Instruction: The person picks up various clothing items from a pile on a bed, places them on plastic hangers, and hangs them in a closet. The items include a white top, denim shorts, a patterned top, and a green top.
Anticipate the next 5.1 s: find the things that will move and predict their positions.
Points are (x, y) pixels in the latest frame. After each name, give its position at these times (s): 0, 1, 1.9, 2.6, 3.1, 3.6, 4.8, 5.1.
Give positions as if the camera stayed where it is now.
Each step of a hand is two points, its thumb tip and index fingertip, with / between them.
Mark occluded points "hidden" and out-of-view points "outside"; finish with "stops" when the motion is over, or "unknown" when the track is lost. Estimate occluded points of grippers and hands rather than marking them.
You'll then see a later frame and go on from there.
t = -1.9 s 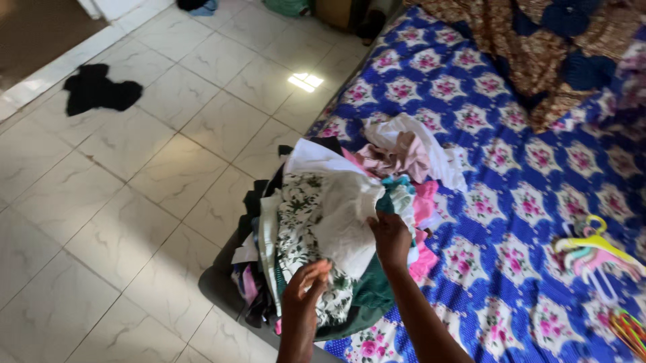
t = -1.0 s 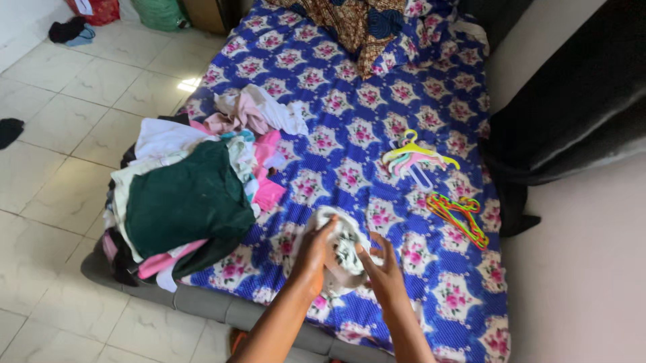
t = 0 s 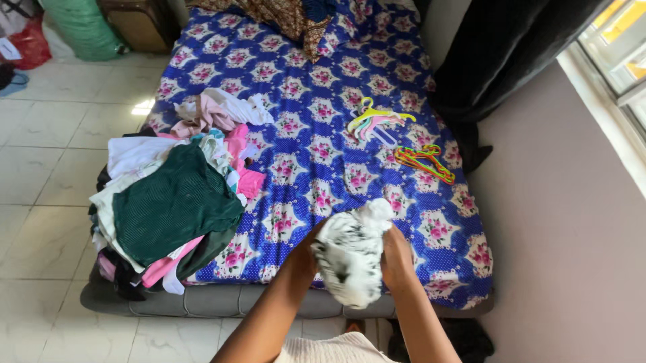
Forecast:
white leaf-print skirt: (352, 254) (332, 179) (349, 240) (353, 242) (336, 206) (330, 238) (338, 207) (354, 205)
left hand: (354, 226)/(360, 235) (320, 199)/(327, 185) (333, 224)/(324, 193) (321, 235)/(310, 217) (299, 222)/(306, 207) (296, 201)/(295, 183) (308, 185)/(305, 177) (331, 176)/(329, 167)
right hand: (383, 224)/(373, 218) (333, 259)/(321, 256) (368, 227)/(364, 203) (388, 225)/(381, 209) (377, 215)/(366, 199) (380, 200)/(378, 180) (382, 189)/(383, 180) (401, 184)/(402, 176)

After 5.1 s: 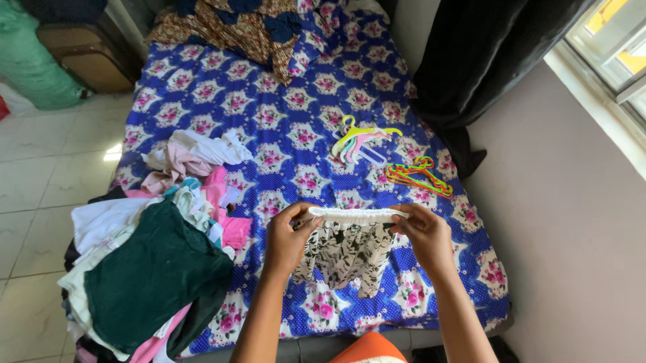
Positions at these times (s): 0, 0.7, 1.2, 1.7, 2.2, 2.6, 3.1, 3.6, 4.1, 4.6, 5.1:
white leaf-print skirt: (348, 247) (357, 247) (349, 262) (342, 261) (344, 262) (302, 295) (324, 320) (320, 326) (329, 315) (339, 320) (353, 309)
red plastic hanger: (419, 177) (419, 177) (395, 177) (403, 205) (419, 194) (412, 246) (357, 297) (357, 287) (374, 301) (363, 303) (363, 293)
left hand: (319, 219)/(316, 209) (356, 221)/(356, 214) (341, 253)/(341, 247) (333, 251)/(335, 240) (334, 243)/(337, 232) (305, 266)/(315, 250) (299, 311)/(303, 287) (302, 299)/(298, 277) (300, 302)/(298, 282) (325, 320)/(327, 298) (352, 299)/(355, 290)
right hand: (394, 217)/(394, 208) (403, 200)/(398, 194) (420, 175)/(423, 174) (405, 216)/(414, 212) (426, 211)/(423, 205) (434, 249)/(426, 244) (381, 286)/(388, 272) (394, 294)/(411, 295) (388, 305)/(400, 298) (371, 298)/(381, 287) (367, 300)/(377, 282)

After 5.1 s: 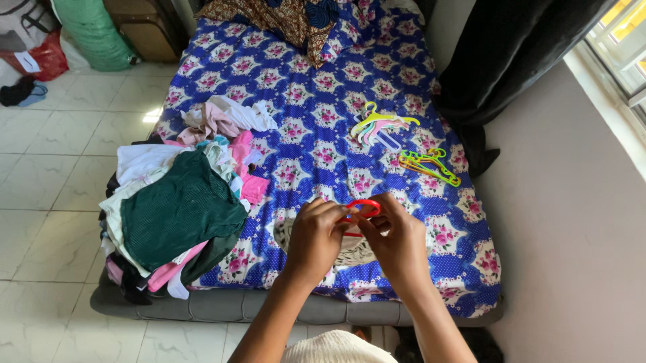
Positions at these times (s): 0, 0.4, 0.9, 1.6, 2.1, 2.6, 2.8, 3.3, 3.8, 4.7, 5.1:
white leaf-print skirt: (348, 248) (340, 239) (327, 238) (275, 225) (264, 218) (284, 220) (281, 215) (284, 224) stops
red plastic hanger: (355, 217) (323, 201) (304, 195) (289, 199) (305, 190) (316, 194) (318, 204) (308, 204) stops
dark green ribbed top: (182, 209) (182, 209) (182, 209) (182, 209) (182, 209) (182, 209) (182, 209) (182, 209) (182, 209) (180, 220) (249, 179)
left hand: (346, 224)/(349, 216) (316, 204)/(316, 195) (296, 201)/(294, 191) (278, 218)/(279, 195) (266, 212)/(249, 192) (280, 209)/(274, 200) (255, 202)/(247, 194) (225, 203)/(219, 203) (220, 213)/(222, 208) (219, 213)/(211, 211) (240, 191)/(240, 178)
right hand: (357, 219)/(368, 207) (386, 224)/(384, 209) (385, 220)/(386, 215) (310, 208)/(312, 202) (314, 205)/(320, 199) (327, 204)/(329, 200) (331, 216)/(328, 209) (304, 231)/(299, 218) (263, 215)/(259, 204) (255, 210)/(252, 203) (269, 197)/(266, 172)

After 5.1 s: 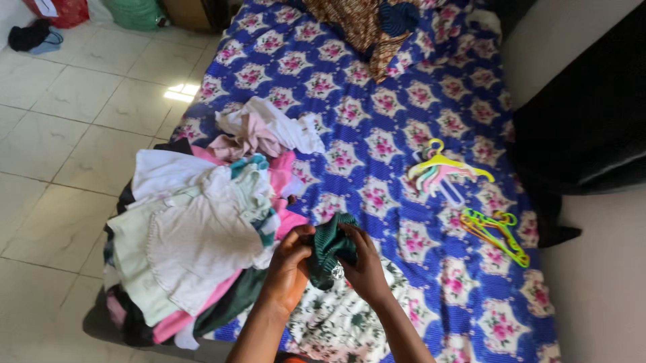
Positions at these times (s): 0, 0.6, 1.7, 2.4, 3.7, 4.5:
dark green ribbed top: (330, 247) (418, 322) outside (427, 334) outside (388, 295)
left hand: (310, 250)/(312, 232) (429, 283)/(422, 277) (456, 356)/(450, 351) (431, 313)/(430, 309) (389, 335)/(388, 322) (354, 269)/(374, 260)
right hand: (339, 259)/(342, 229) (445, 288)/(441, 266) (475, 322)/(458, 320) (447, 308)/(420, 301) outside/(496, 352) outside/(465, 361)

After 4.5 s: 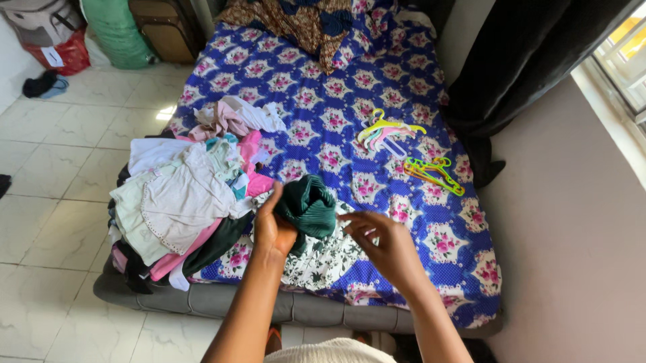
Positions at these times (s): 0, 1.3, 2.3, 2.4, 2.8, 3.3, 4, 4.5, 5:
dark green ribbed top: (308, 208) (330, 230) (326, 239) (327, 235) (327, 240) (329, 235) (343, 246) (351, 246) (338, 252)
left hand: (277, 189)/(296, 186) (319, 210)/(326, 204) (320, 206)/(325, 207) (318, 202)/(324, 206) (322, 208)/(327, 208) (332, 221)/(322, 215) (341, 220)/(334, 217) (333, 220)/(329, 212) (335, 223)/(334, 199)
right hand: (348, 232)/(339, 213) (363, 205)/(359, 198) (345, 224)/(345, 222) (349, 224)/(355, 215) (355, 223)/(352, 220) (359, 216)/(355, 213) (364, 206)/(358, 209) (367, 223)/(365, 220) (371, 216)/(363, 208)

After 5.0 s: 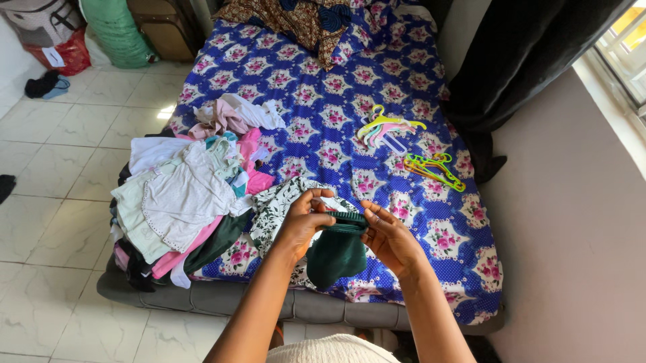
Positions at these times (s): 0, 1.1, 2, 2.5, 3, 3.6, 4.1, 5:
white leaf-print skirt: (281, 214) (281, 214) (281, 214) (281, 214) (281, 214) (300, 195) (295, 215) (357, 141)
red plastic hanger: (317, 199) (317, 199) (317, 199) (317, 199) (317, 199) (315, 211) (327, 224) (348, 184)
dark green ribbed top: (337, 248) (331, 235) (342, 210) (298, 245) (298, 246) (264, 211) (250, 232) (325, 218)
left hand: (334, 219)/(332, 195) (324, 190)/(330, 193) (324, 189)/(316, 184) (292, 220)/(308, 218) (251, 253)/(280, 249) (246, 203)/(272, 201) (260, 232)/(269, 233) (343, 205)/(350, 206)
right hand: (370, 211)/(361, 203) (373, 181)/(381, 165) (345, 171)/(343, 166) (304, 223)/(308, 209) (318, 218)/(320, 217) (319, 216)/(319, 213) (331, 226)/(326, 230) (353, 210)/(349, 191)

